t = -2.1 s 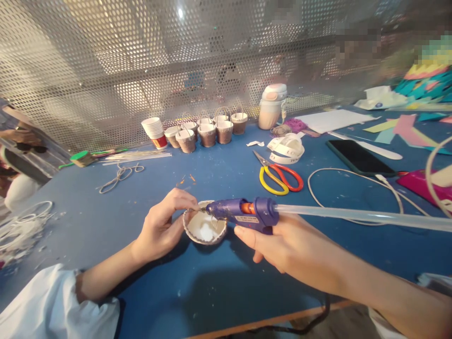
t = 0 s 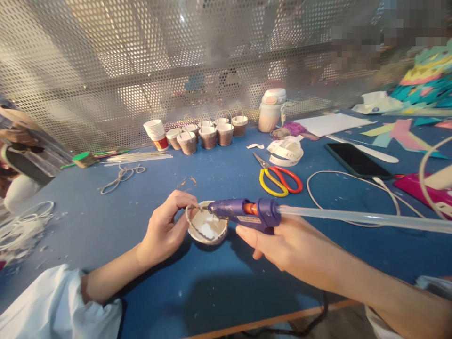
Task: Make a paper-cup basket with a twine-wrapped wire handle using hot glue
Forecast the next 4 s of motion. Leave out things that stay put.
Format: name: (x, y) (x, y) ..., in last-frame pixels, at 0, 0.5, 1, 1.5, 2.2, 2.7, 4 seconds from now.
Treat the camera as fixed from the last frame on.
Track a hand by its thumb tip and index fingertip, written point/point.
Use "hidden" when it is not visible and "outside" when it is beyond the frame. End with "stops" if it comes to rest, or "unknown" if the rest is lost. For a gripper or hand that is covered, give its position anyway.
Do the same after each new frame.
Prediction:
purple hot glue gun: (249, 213) (249, 216) (245, 215) (249, 212) (241, 227) (237, 226) (247, 216)
right hand: (238, 227)/(243, 243) (241, 232)/(249, 250) (237, 228)/(236, 240) (239, 227)/(235, 237) (242, 239)/(252, 249) (238, 237)/(251, 246) (237, 233)/(249, 252)

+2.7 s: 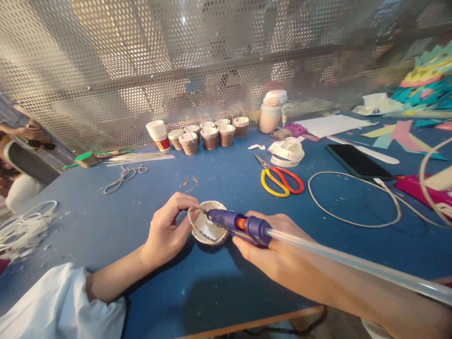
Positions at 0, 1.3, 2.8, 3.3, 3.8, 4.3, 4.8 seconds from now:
purple hot glue gun: (240, 225) (251, 215) hidden (252, 184) stops

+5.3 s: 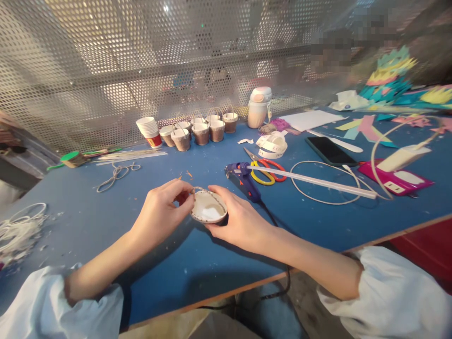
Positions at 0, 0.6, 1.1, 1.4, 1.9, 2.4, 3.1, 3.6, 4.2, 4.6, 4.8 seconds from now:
paper-cup basket with twine-wrapped handle: (208, 208) (209, 211) (208, 210) (211, 207) (206, 202) (212, 209) (210, 210) (209, 207) (203, 204) (200, 203) (198, 204)
left hand: (191, 197)/(194, 198) (193, 200)/(197, 203) (191, 199)/(196, 203) (192, 203)/(195, 200) (200, 218)/(206, 194) (209, 224)/(205, 197) (215, 221)/(204, 196) (216, 222)/(205, 194) (198, 184)/(204, 186) (194, 184)/(197, 191) (192, 185)/(194, 191)
right hand: (210, 224)/(205, 188) (221, 219)/(216, 194) (220, 227)/(221, 195) (220, 223)/(220, 188) (222, 210)/(214, 183) (236, 201)/(226, 194) (219, 222)/(217, 227) (221, 214)/(219, 224) (217, 206)/(218, 219) (213, 204)/(217, 215) (210, 204)/(214, 214)

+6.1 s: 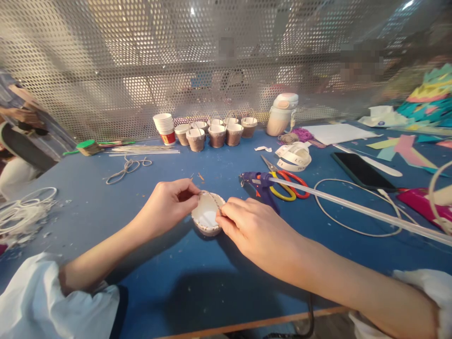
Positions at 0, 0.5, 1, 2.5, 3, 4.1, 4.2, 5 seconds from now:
paper-cup basket with twine-wrapped handle: (208, 215) (209, 216) (210, 218) (216, 223) (215, 233) (214, 231) stops
left hand: (199, 198)/(200, 202) (197, 200)/(198, 204) (194, 205)/(198, 208) (198, 213)/(201, 215) (199, 218)/(203, 222) (199, 218)/(203, 222) (199, 218)/(203, 222) (202, 217)/(207, 216)
right hand: (220, 216)/(225, 226) (221, 217)/(225, 227) (225, 233)/(225, 233) (233, 235)/(238, 238) (232, 243)/(241, 248) (234, 241)/(241, 245) (234, 241)/(240, 245) (235, 239)/(239, 240)

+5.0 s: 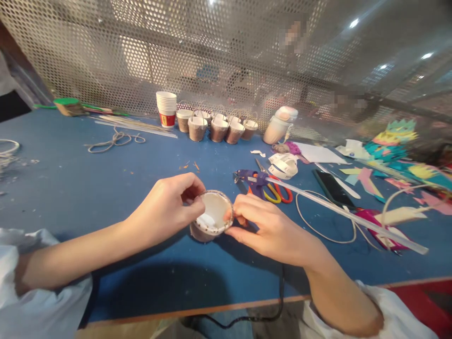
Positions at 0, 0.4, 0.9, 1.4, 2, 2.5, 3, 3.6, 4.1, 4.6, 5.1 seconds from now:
paper-cup basket with twine-wrapped handle: (211, 215) (211, 212) (215, 195) (211, 194) (211, 202) (219, 207) (210, 197) (217, 202) (220, 204) (223, 204) (224, 206)
left hand: (200, 202)/(204, 201) (192, 225)/(216, 179) (209, 211)/(209, 183) (211, 210)/(210, 185) (219, 224)/(208, 187) (214, 226)/(215, 189) (218, 219)/(202, 184) (202, 188)/(205, 194) (200, 203)/(207, 205) (206, 212)/(216, 205) (212, 216)/(218, 212)
right hand: (229, 227)/(233, 228) (231, 224)/(226, 222) (257, 181)/(244, 174) (238, 189)/(232, 180) (232, 192)/(229, 190) (231, 189)/(229, 188) (229, 200)/(226, 197) (233, 195)/(230, 198) (247, 193)/(239, 187) (237, 193)/(237, 193) (242, 190)/(237, 193)

